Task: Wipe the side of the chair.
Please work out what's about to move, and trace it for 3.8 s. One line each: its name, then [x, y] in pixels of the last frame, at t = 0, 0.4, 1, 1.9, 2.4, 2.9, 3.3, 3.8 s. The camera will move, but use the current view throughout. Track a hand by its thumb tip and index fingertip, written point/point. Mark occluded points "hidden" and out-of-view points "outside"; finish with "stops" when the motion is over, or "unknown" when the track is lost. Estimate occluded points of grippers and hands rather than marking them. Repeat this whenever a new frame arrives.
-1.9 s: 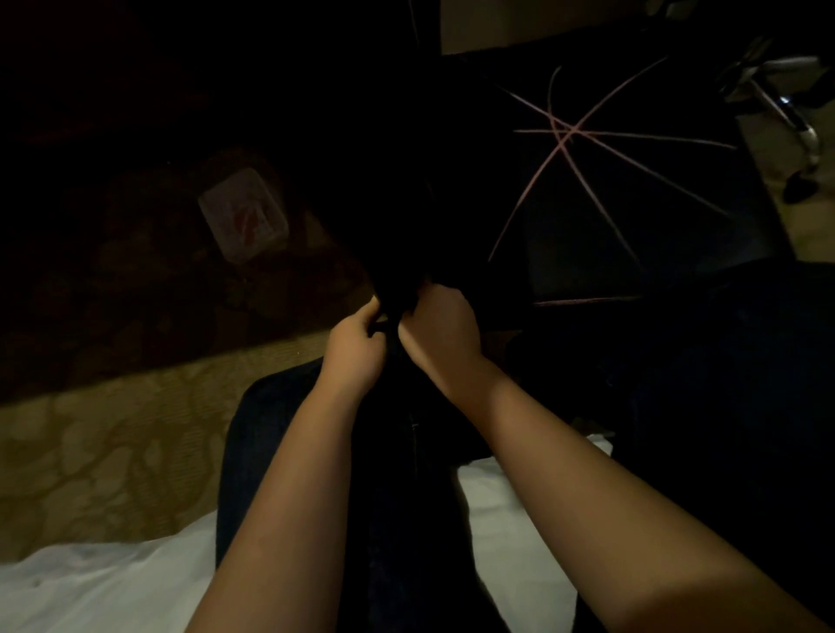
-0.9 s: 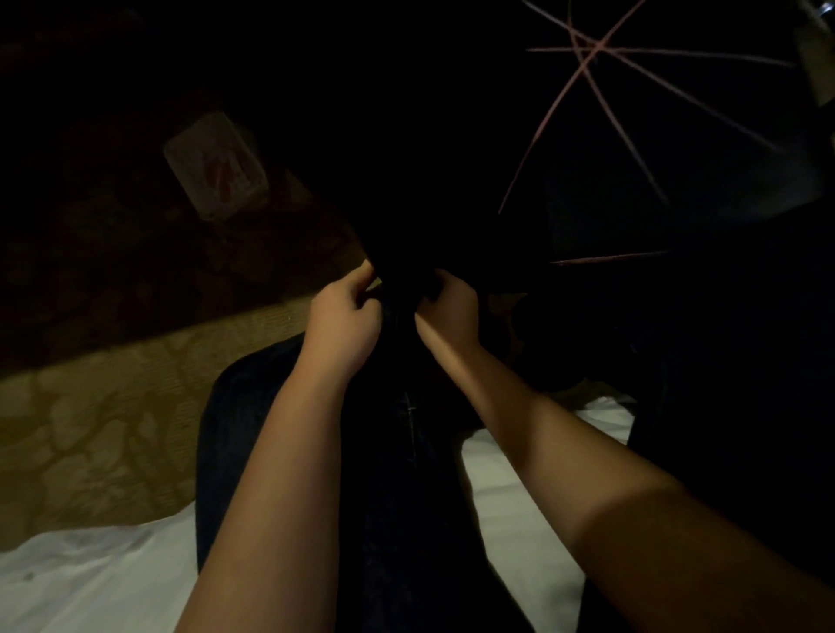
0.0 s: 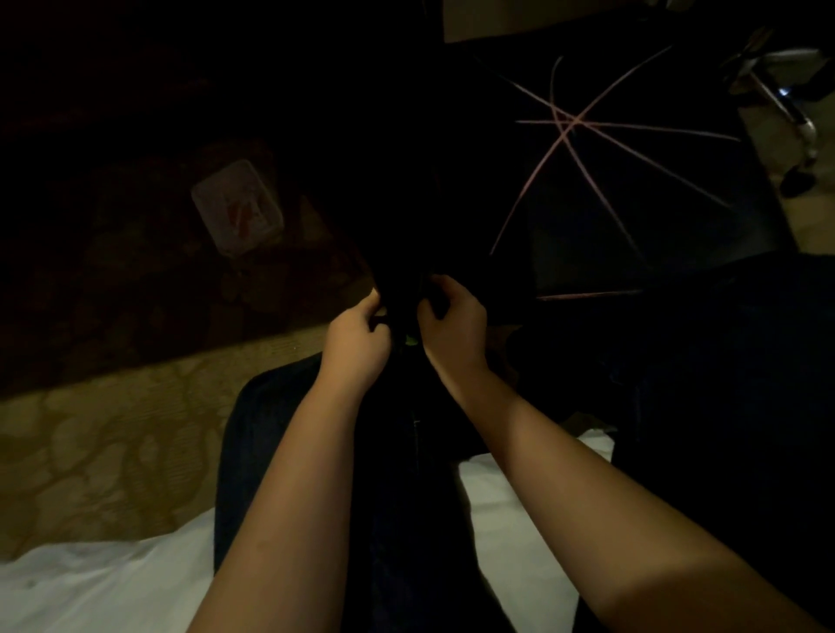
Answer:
green cleaning cloth: [417, 313] [420, 319] [410, 318] [401, 313] [401, 313] [382, 272] [368, 247] [397, 289]
left hand: [374, 324]/[378, 281] [376, 322]/[387, 289] [375, 322]/[381, 274] [357, 312]/[363, 276] [352, 309]/[356, 268] [352, 313]/[364, 273] [316, 256]/[316, 200] [325, 273]/[326, 215]
right hand: [425, 300]/[421, 282] [421, 319]/[417, 304] [415, 313]/[403, 303] [404, 300]/[402, 287] [406, 296]/[402, 284] [385, 244]/[381, 222] [371, 234]/[371, 199] [397, 287]/[391, 261]

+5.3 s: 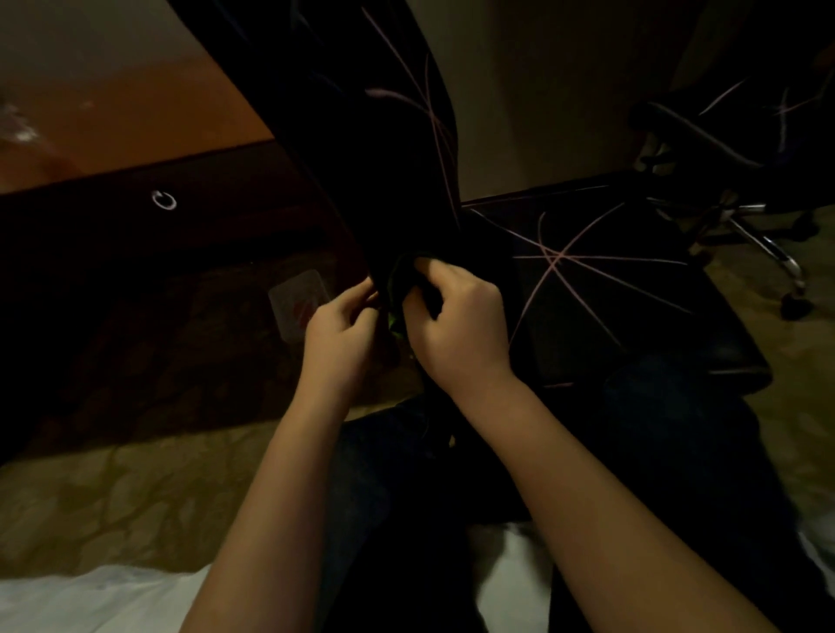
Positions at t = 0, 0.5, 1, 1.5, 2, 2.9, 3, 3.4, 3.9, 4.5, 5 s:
green cleaning cloth: [404, 298] [425, 345] [436, 359] [386, 255] [400, 257] [409, 307] [396, 278] [324, 122] [381, 211] [422, 333] [398, 274]
left hand: [368, 306]/[374, 270] [363, 314]/[368, 275] [363, 310]/[367, 270] [366, 309]/[378, 279] [322, 235]/[332, 194] [312, 225]/[331, 198] [312, 222]/[333, 199] [322, 215]/[336, 199] [347, 266]/[331, 211] [351, 285]/[346, 242] [363, 302]/[356, 254]
right hand: [408, 282]/[403, 263] [430, 340]/[423, 318] [439, 350]/[426, 341] [395, 245]/[385, 230] [401, 259]/[391, 242] [410, 290]/[404, 283] [393, 259]/[388, 249] [330, 121]/[328, 96] [378, 239]/[375, 229] [418, 334]/[419, 319] [394, 266]/[396, 259]

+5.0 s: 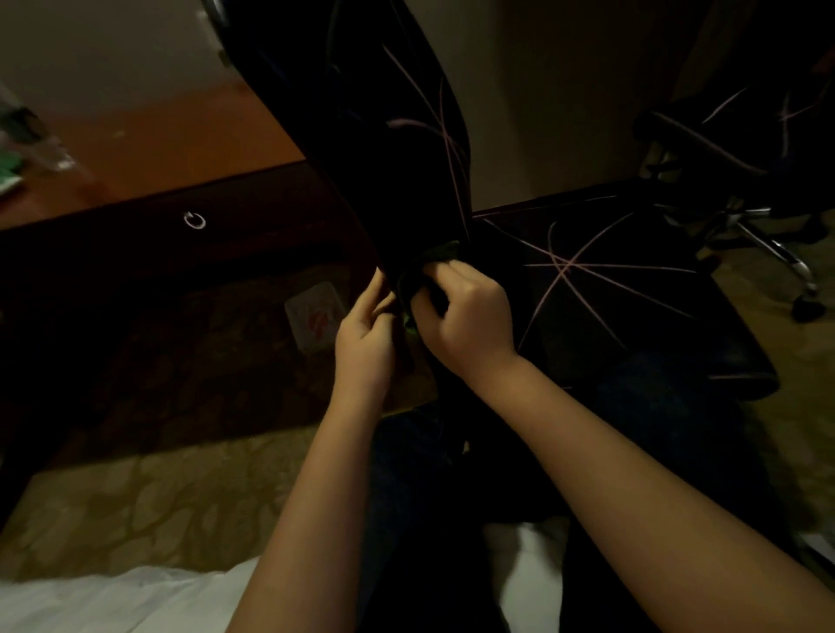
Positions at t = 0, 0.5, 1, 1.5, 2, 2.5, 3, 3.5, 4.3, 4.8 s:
green cleaning cloth: [420, 285] [433, 257] [457, 358] [458, 363] [429, 280] [449, 341] [459, 398] [447, 384] [450, 358] [466, 406]
left hand: [387, 311]/[379, 267] [420, 345]/[405, 301] [407, 366]/[409, 326] [419, 371]/[411, 324] [419, 387]/[426, 356] [429, 394]/[425, 355] [420, 401]/[427, 366] [423, 404]/[427, 370] [422, 406]/[434, 375] [418, 403]/[427, 369]
right hand: [417, 278]/[418, 271] [423, 286]/[423, 268] [451, 365]/[453, 359] [447, 369]/[451, 357] [427, 284]/[429, 281] [445, 351]/[446, 343] [459, 392]/[455, 386] [454, 369]/[445, 367] [450, 358]/[447, 353] [463, 408]/[456, 402]

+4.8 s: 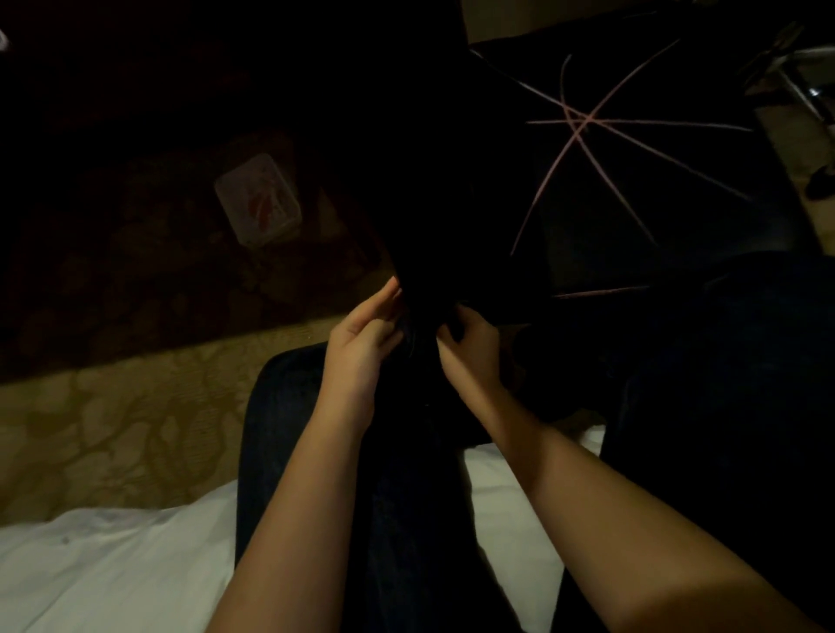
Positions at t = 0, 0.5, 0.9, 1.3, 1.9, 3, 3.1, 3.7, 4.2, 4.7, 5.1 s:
green cleaning cloth: [446, 321] [433, 301] [434, 274] [521, 279] [582, 293] [496, 252] [494, 253] [507, 167] [513, 199] [480, 266] [507, 243]
left hand: [383, 327]/[395, 280] [406, 327]/[408, 298] [396, 316]/[398, 296] [492, 318]/[469, 303] [567, 313]/[576, 295] [426, 235]/[382, 220] [422, 239]/[383, 220] [409, 255]/[381, 229] [414, 250]/[383, 227] [420, 247]/[389, 234] [416, 249]/[383, 222]
right hand: [442, 323]/[433, 316] [439, 289]/[432, 280] [439, 268]/[452, 223] [488, 319]/[508, 267] [552, 321]/[557, 289] [483, 273]/[486, 245] [484, 273]/[485, 249] [481, 183]/[499, 186] [479, 222]/[499, 216] [453, 280]/[457, 255] [480, 245]/[494, 246]

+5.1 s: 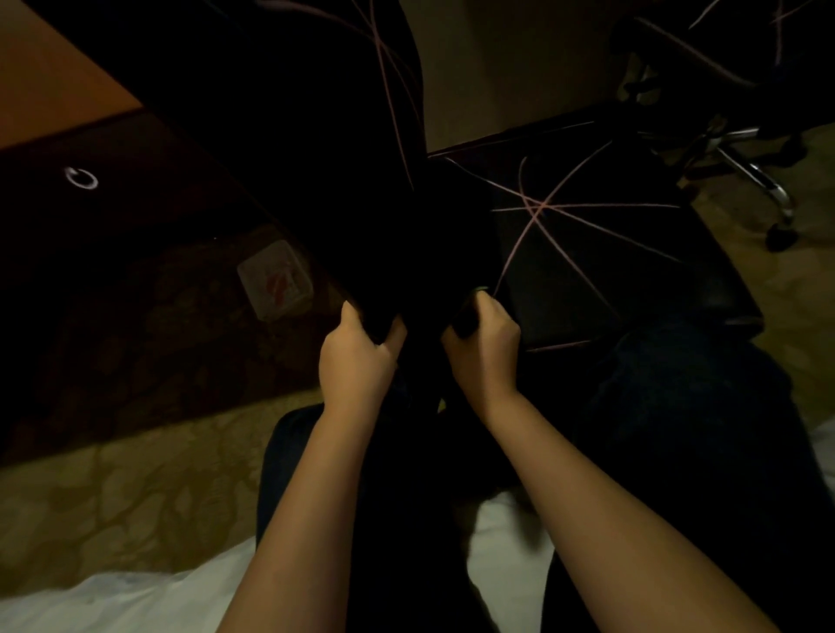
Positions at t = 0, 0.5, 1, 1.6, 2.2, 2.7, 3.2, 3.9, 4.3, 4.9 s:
green cleaning cloth: [467, 311] [439, 240] [471, 298] [458, 264] [402, 194] [420, 221] [418, 206] outside [238, 33] [391, 197]
left hand: [397, 318]/[372, 299] [394, 323]/[372, 305] [400, 318]/[374, 303] [299, 160]/[306, 203] [302, 183]/[302, 223] [302, 189]/[305, 224] [299, 167]/[292, 184] [192, 91]/[237, 105] [187, 97]/[237, 112] [187, 93]/[224, 89]
right hand: [447, 313]/[456, 313] [426, 262]/[440, 252] [443, 316]/[459, 303] [437, 277]/[451, 275] [389, 207]/[405, 211] [415, 241]/[420, 235] [403, 231]/[416, 219] [230, 27]/outside [255, 79]/[267, 74] [402, 214]/[395, 214]

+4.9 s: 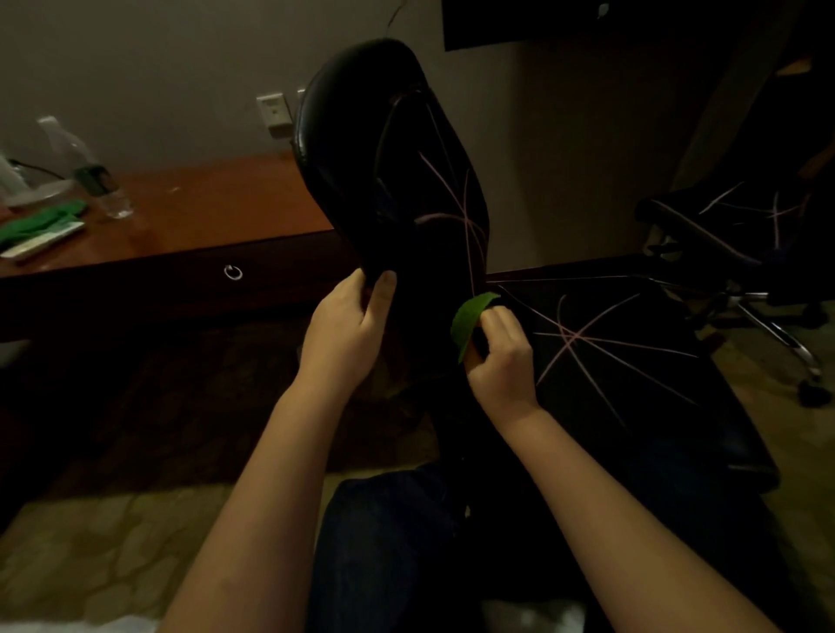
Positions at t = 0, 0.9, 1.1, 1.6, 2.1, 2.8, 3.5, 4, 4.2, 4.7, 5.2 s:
green cleaning cloth: [470, 324] [381, 213] [386, 217] [420, 271] [473, 299] [443, 287] [496, 359] [491, 319] [460, 307] [495, 354] [499, 403]
left hand: [388, 268]/[389, 256] [346, 195]/[341, 212] [347, 198]/[342, 215] [344, 199]/[342, 210] [381, 254]/[370, 265] [395, 295]/[390, 300] [395, 320]/[396, 320] [426, 364]/[414, 355] [423, 361]/[413, 361] stops
right hand: [475, 335]/[471, 335] [401, 235]/[385, 215] [407, 239]/[388, 228] [445, 294]/[428, 284] [486, 297]/[476, 275] [447, 302]/[451, 299] [484, 373]/[488, 376] [492, 330]/[487, 315] [463, 325]/[461, 317] [490, 369]/[489, 371] [493, 414]/[494, 408]

